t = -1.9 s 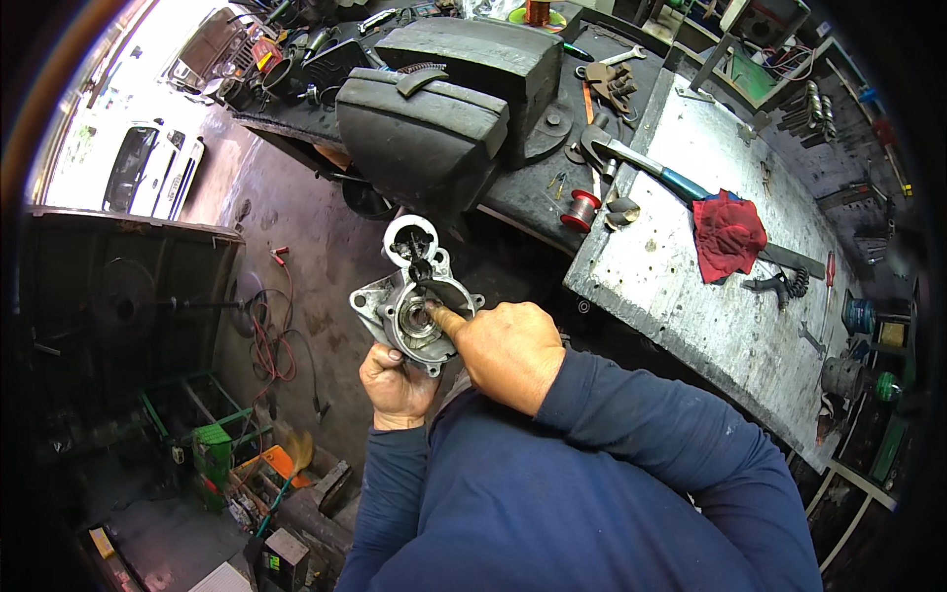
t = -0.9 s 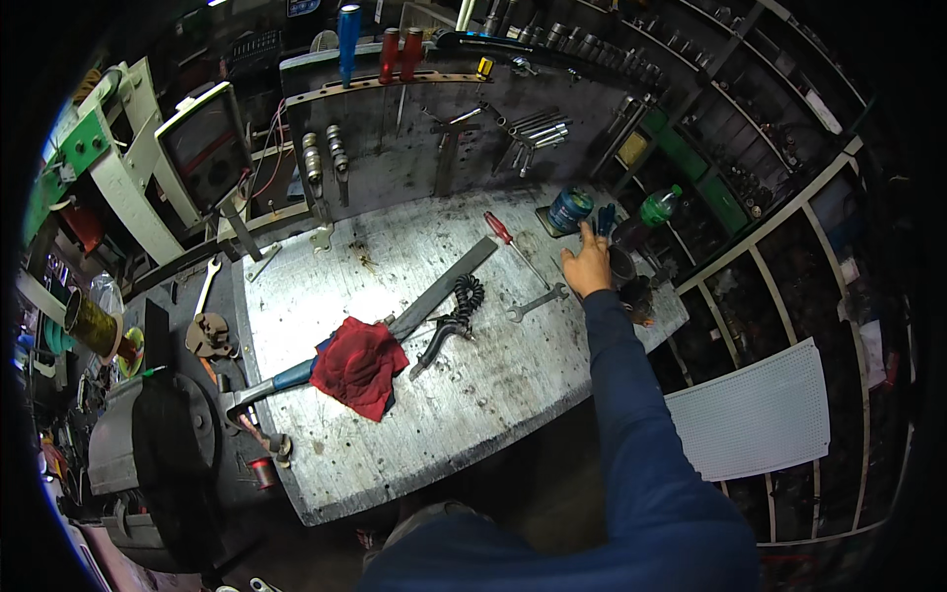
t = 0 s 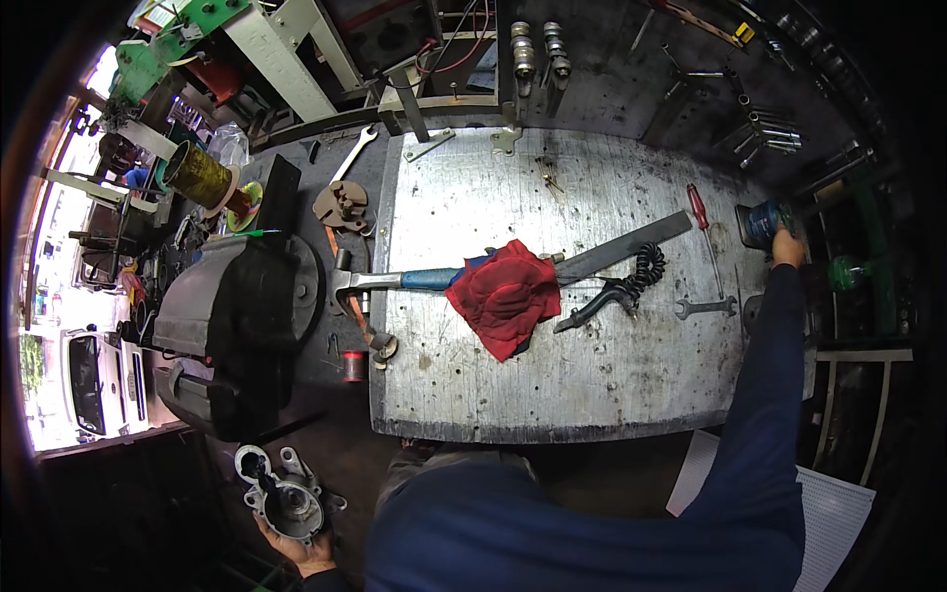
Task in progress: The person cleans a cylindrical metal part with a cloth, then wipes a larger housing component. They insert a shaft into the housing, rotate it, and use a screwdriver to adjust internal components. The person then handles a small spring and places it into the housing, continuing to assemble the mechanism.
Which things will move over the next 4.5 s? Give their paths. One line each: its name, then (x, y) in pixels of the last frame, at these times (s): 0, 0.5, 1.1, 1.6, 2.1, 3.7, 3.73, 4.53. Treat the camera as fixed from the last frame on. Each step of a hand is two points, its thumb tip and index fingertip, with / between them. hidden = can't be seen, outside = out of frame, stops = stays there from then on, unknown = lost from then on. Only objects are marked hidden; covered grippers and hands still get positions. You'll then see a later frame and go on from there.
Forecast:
silver cast starter housing: (287, 496) (291, 496) (260, 510) (195, 481) (152, 404) (138, 339) (138, 338) (139, 330)
red and blue rag: (505, 297) (505, 297) (532, 269) (599, 181) (117, 262) (217, 267) stops
steel shaft with round clutch: hidden hidden hidden (170, 326) (170, 326) (173, 320) (170, 316) (111, 334)
left hand: (253, 510)/(264, 475) (257, 511)/(270, 478) (238, 528)/(246, 498) (179, 491)/(187, 469) (136, 415)/(147, 392) (125, 339)/(134, 328) (126, 339)/(135, 328) (129, 327)/(140, 318)
right hand: (778, 220)/(791, 218) (573, 301)/(571, 263) (544, 277)/(561, 226) (610, 173)/(651, 165) (119, 256)/(120, 237) (175, 324)/(176, 317) (173, 320)/(175, 312) (114, 339)/(113, 330)

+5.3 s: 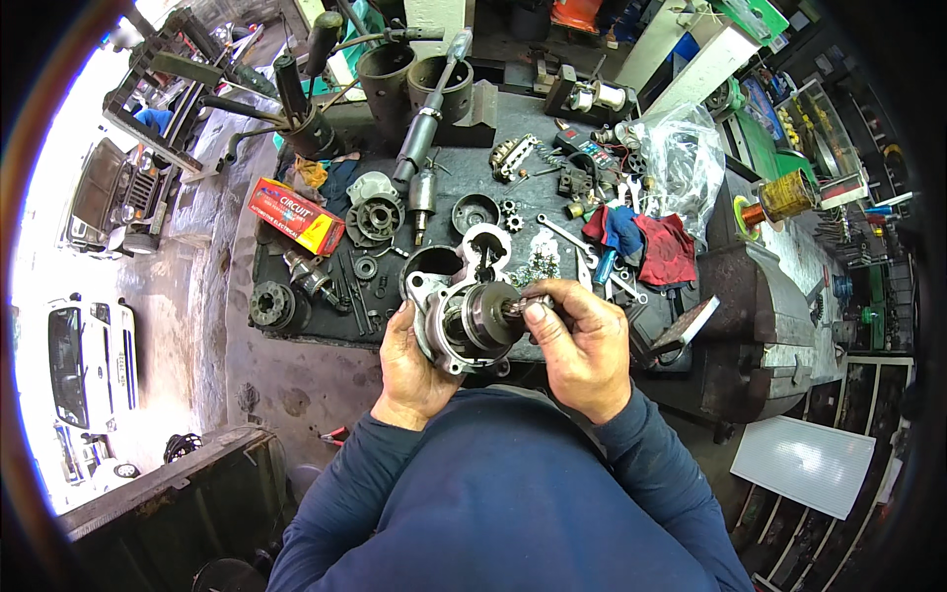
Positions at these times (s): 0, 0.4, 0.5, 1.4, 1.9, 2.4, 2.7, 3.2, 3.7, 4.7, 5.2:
silver cast starter housing: (466, 306) (463, 307) (462, 307) (483, 317) (482, 317) (536, 342) (613, 353) (608, 348) (535, 309) (521, 316) (521, 316)
steel shaft with round clutch: (496, 312) (483, 324) (481, 324) (473, 331) (477, 335) (513, 359) (590, 363) (562, 338) (539, 319) (528, 318) (528, 318)
left hand: (400, 296)/(456, 279) (402, 296)/(454, 279) (402, 297)/(453, 281) (429, 300)/(475, 294) (426, 305)/(475, 297) (509, 322)/(536, 310) (564, 290)/(607, 308) (509, 326)/(524, 323) (382, 360)/(388, 351) (363, 333)/(350, 317) (377, 340)/(361, 326)
right hand: (527, 314)/(528, 298) (495, 337)/(498, 315) (492, 339)/(497, 317) (567, 334)/(565, 313) (565, 340)/(556, 334) (555, 376)/(530, 357) (619, 357)/(602, 336) (648, 364)/(651, 388) (542, 319)/(571, 339) (599, 442)/(605, 447) (613, 417)/(616, 424)

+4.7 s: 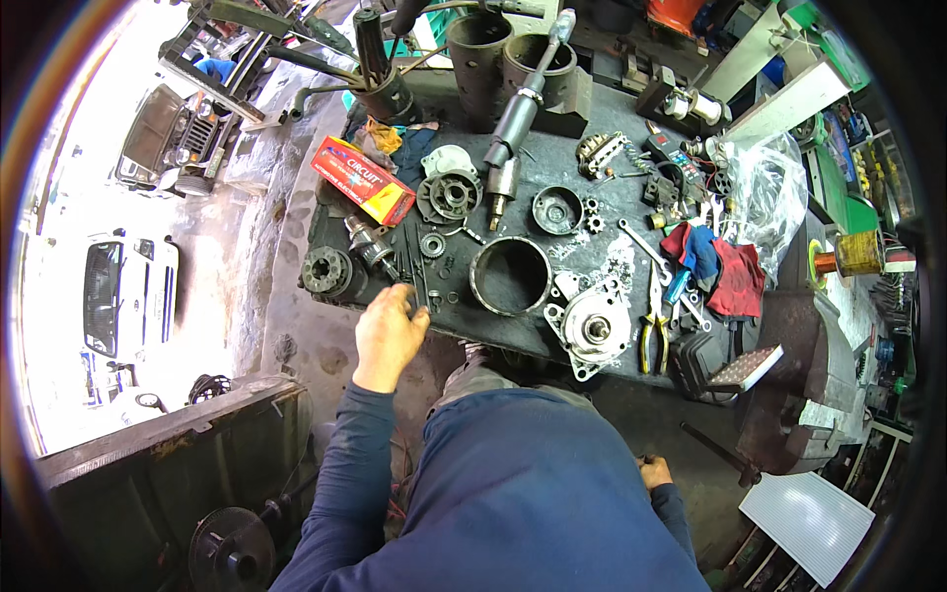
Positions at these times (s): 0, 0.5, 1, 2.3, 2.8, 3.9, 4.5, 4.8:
small coil spring: hidden hidden hidden hidden hidden (471, 305) (579, 279) (654, 294)
small steel collar ring: hidden hidden hidden hidden hidden (467, 301) (559, 276) (586, 286)
left hand: (420, 312)/(409, 293) (434, 322)/(419, 305) (411, 291)/(399, 272) (415, 273)/(419, 252) (442, 315)/(438, 289) (459, 314)/(461, 300) (557, 280)/(558, 270) (597, 265)/(598, 252)
right hand: (630, 457)/(634, 462) (648, 434)/(648, 441) (652, 429)/(653, 438) (616, 467)/(615, 475) (619, 461)/(619, 469) (566, 399)/(575, 379) (587, 282)/(587, 266) (657, 287)/(659, 279)

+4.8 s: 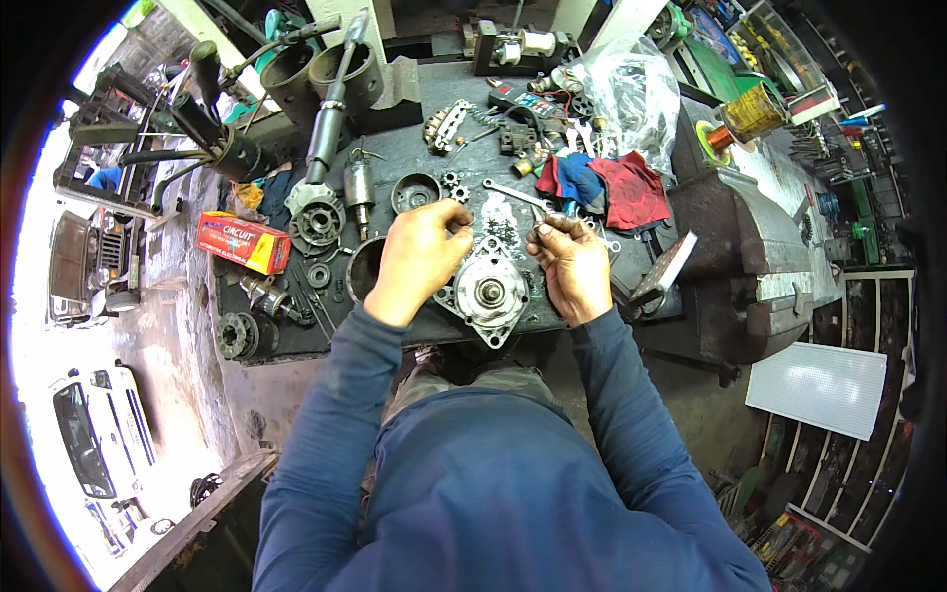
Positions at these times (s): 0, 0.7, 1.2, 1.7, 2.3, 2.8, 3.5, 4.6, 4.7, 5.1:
small steel pinion gear: (459, 194) (459, 194) (459, 194) (459, 194) (459, 194) (460, 193) (545, 245) hidden hidden (539, 252)
small coil spring: (539, 237) (524, 258) (504, 288) hidden hidden (332, 386) (349, 353) hidden hidden (479, 317)
small steel collar ring: (460, 256) (524, 253) (502, 286) (486, 258) (470, 230) stops
left hand: (467, 233)/(465, 219) (508, 272)/(506, 243) (498, 296)/(498, 290) (478, 212)/(475, 208) (421, 261)/(413, 245) (352, 381)/(345, 367) (364, 354)/(359, 335) (452, 330)/(449, 308) (457, 316)/(454, 292) (465, 318)/(466, 309)
right hand: (538, 228)/(539, 220) (546, 248)/(530, 238) (509, 288)/(501, 270) (534, 283)/(541, 261) (512, 230)/(509, 208) (466, 204)/(475, 187) (543, 253)/(553, 231) (514, 237)/(516, 221) (509, 264)/(506, 245) (467, 336)/(460, 305)

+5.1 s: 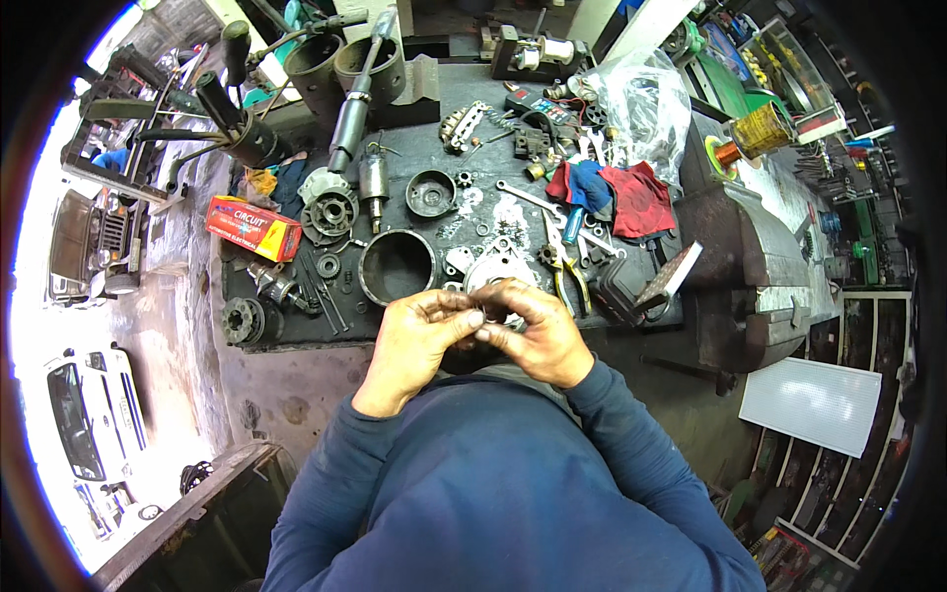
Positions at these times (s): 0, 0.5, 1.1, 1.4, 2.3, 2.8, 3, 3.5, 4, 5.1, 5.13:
small coil spring: (490, 314) (475, 351) (491, 386) (492, 383) (493, 377) (493, 376) (495, 370) (509, 292) (513, 293) hidden hidden
left hand: (476, 313)/(477, 305) (466, 348)/(467, 342) (486, 394)/(473, 368) (486, 383)/(479, 364) (481, 385)/(478, 369) (485, 381)/(481, 370) (495, 373)/(488, 357) (428, 358)/(429, 331) (413, 364)/(414, 340) (471, 359)/(469, 326) (479, 355)/(477, 319)
right hand: (477, 331)/(472, 300) (479, 364)/(471, 338) (501, 396)/(499, 371) (497, 396)/(495, 372) (503, 399)/(503, 377) (497, 394)/(499, 369) (500, 385)/(502, 361) (514, 305)/(518, 286) (526, 307)/(521, 279) (556, 278)/(562, 256) (552, 275)/(558, 255)

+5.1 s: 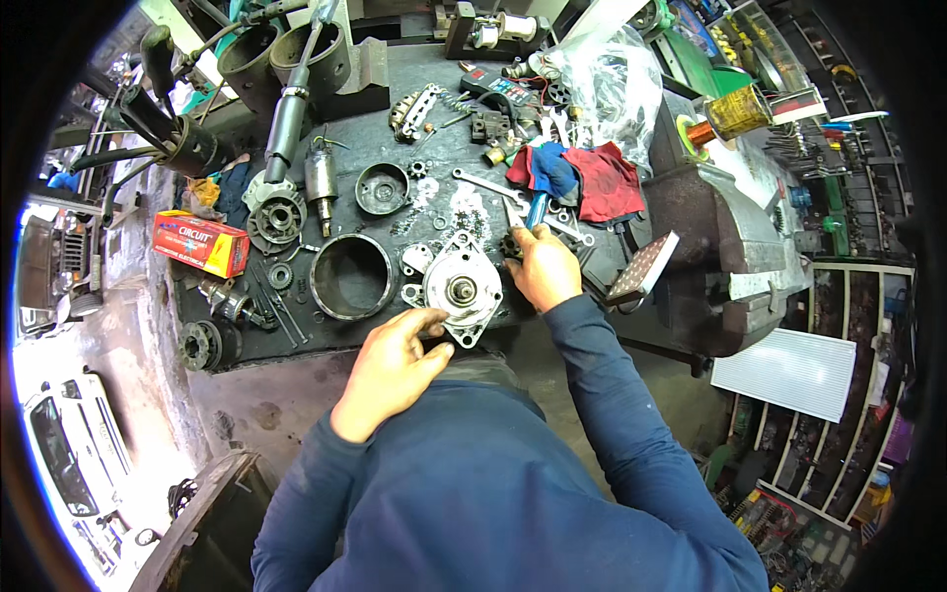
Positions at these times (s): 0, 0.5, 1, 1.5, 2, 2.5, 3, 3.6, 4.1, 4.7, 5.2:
small steel pinion gear: (511, 246) (459, 288) (459, 288) (460, 286) (459, 285) (457, 284) (455, 284) (425, 286) (423, 293) (445, 292) (466, 287)
left hand: (446, 355)/(440, 316) (438, 312)/(430, 279) (448, 291)/(447, 278) (450, 289)/(447, 275) (447, 285)/(448, 282) (449, 285)/(447, 277) (460, 300)/(451, 274) (434, 301)/(424, 273) (425, 312)/(415, 281) (440, 309)/(440, 277) (468, 301)/(459, 275)
right hand: (516, 260)/(521, 239) (464, 310)/(462, 273) (471, 306)/(468, 270) (472, 304)/(473, 274) (471, 283)/(470, 279) (471, 283)/(470, 279) (469, 284)/(471, 282) (451, 284)/(448, 279) (451, 288)/(451, 283) (467, 278)/(463, 277) (440, 221)/(459, 206)

